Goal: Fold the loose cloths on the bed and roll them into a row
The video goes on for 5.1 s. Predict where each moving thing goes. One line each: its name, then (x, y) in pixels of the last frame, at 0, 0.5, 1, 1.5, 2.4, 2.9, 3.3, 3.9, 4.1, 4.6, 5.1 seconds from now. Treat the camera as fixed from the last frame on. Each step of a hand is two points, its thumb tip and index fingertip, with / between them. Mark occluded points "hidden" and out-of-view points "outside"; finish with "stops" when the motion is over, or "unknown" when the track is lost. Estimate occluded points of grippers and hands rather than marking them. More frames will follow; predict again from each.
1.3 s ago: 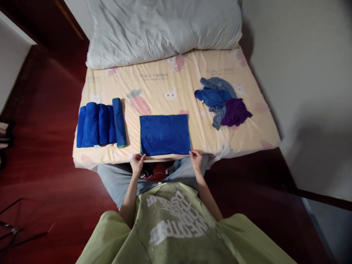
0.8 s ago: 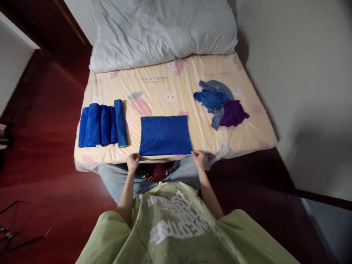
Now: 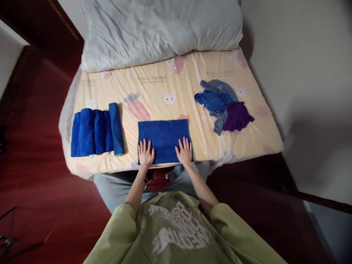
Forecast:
left hand: (154, 149)/(151, 141) (149, 126)/(144, 119) (152, 160)/(155, 151) (140, 165)/(144, 161) (138, 154)/(139, 155) (138, 153)/(138, 153) (137, 154)/(138, 153) (139, 157)/(142, 153) (141, 160)/(144, 153) (138, 162)/(143, 157) (137, 166)/(142, 161)
right hand: (176, 148)/(179, 139) (178, 125)/(181, 119) (180, 161)/(175, 152) (193, 161)/(187, 157) (191, 148)/(192, 151) (192, 147)/(192, 150) (192, 148)/(193, 151) (193, 153)/(187, 149) (190, 156)/(186, 149) (193, 158)/(188, 154) (193, 162)/(188, 158)

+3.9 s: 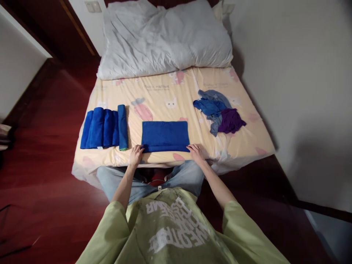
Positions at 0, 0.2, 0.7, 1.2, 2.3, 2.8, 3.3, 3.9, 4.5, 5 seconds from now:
blue towel with green trim: (166, 137) (165, 137) (165, 140) (166, 143) (165, 140) (165, 140) stops
left hand: (142, 151)/(145, 148) (143, 154)/(146, 148) (140, 156)/(145, 152) (140, 159)/(144, 156) (141, 147)/(141, 147) (144, 155)/(148, 147) (140, 156)/(146, 151) (139, 155)/(142, 151) (141, 148)/(140, 146) (142, 150)/(145, 147)
right hand: (191, 151)/(186, 147) (189, 153)/(185, 147) (191, 155)/(187, 151) (191, 158)/(187, 155) (190, 148)/(190, 149) (187, 154)/(184, 149) (191, 155)/(185, 152) (191, 153)/(189, 150) (190, 147)/(190, 148) (190, 149)/(189, 144)

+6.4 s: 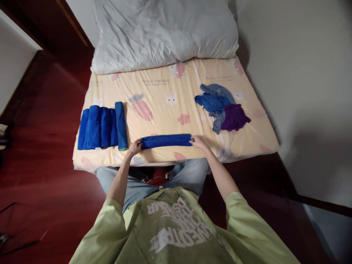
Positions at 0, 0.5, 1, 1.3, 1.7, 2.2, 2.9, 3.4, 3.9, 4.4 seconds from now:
blue towel with green trim: (166, 141) (166, 142) (166, 142) (166, 138) (166, 137) (166, 137) (137, 131) (130, 131) (126, 131) (123, 124)
left hand: (141, 144)/(142, 142) (144, 150)/(148, 144) (141, 152)/(146, 144) (141, 140)/(142, 138) (142, 139)/(143, 136) (142, 142)/(145, 141) (130, 108)/(131, 110) (127, 108)/(128, 111) (126, 110)/(127, 112) (128, 125)/(131, 118)
right hand: (190, 142)/(190, 139) (191, 146)/(186, 144) (192, 144)/(186, 141) (189, 137)/(188, 135) (187, 135)/(187, 132) (189, 141)/(185, 138) (143, 154)/(136, 151) (128, 152)/(122, 152) (122, 152)/(120, 151) (118, 147)/(124, 137)

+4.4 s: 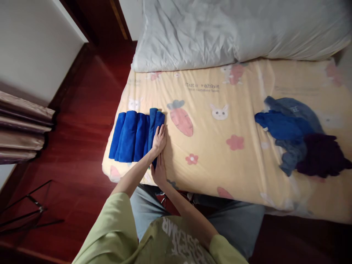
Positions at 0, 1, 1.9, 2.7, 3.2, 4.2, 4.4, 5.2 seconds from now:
purple towel: (322, 155) (322, 155) (326, 150) (342, 159) outside (212, 238) (196, 235) outside
left hand: (164, 137)/(167, 128) (162, 138)/(165, 129) (229, 219)/(230, 219) (233, 241)/(233, 242) (255, 263)/(264, 257) outside outside (165, 250)/(174, 250)
right hand: (151, 163)/(159, 152) (163, 166)/(163, 155) (310, 164)/(322, 161) outside unknown

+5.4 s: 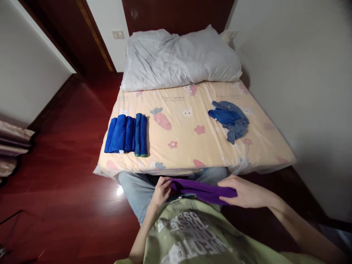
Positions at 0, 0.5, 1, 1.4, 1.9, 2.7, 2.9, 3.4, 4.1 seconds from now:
purple towel: (201, 191) (225, 188) (230, 192) (224, 191) (191, 174) (197, 175) (189, 177) (188, 172) (215, 136)
left hand: (170, 186)/(175, 181) (191, 184)/(192, 181) (216, 185)/(214, 179) (183, 181)/(181, 182) (146, 154)/(144, 153) (138, 162)/(141, 161) (132, 159)/(136, 158) (129, 152)/(131, 150) (124, 104)/(118, 103)
right hand: (220, 197)/(231, 199) (250, 198)/(263, 194) (263, 193)/(265, 198) (273, 192)/(278, 200) (243, 191)/(243, 192) (247, 182)/(248, 182) (246, 188)/(243, 188) (255, 181)/(251, 179) (327, 125)/(330, 128)

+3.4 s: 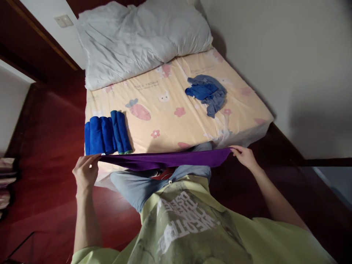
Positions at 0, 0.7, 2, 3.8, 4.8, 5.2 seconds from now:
purple towel: (166, 159) (175, 119) (172, 149) (169, 124) (170, 122) (171, 121)
pile of crumpled blue and grey-blue cloths: (206, 92) (206, 92) (206, 92) (206, 92) (211, 85) (211, 88)
left hand: (99, 157)/(102, 155) (63, 110)/(60, 110) (50, 171)/(48, 165) (131, 114)/(127, 111) (138, 146)/(138, 138) (139, 144)/(138, 138)
right hand: (232, 149)/(229, 148) (278, 78)/(281, 82) (287, 114)/(285, 114) (201, 97)/(202, 96) (200, 91)/(200, 87) (189, 105)/(188, 100)

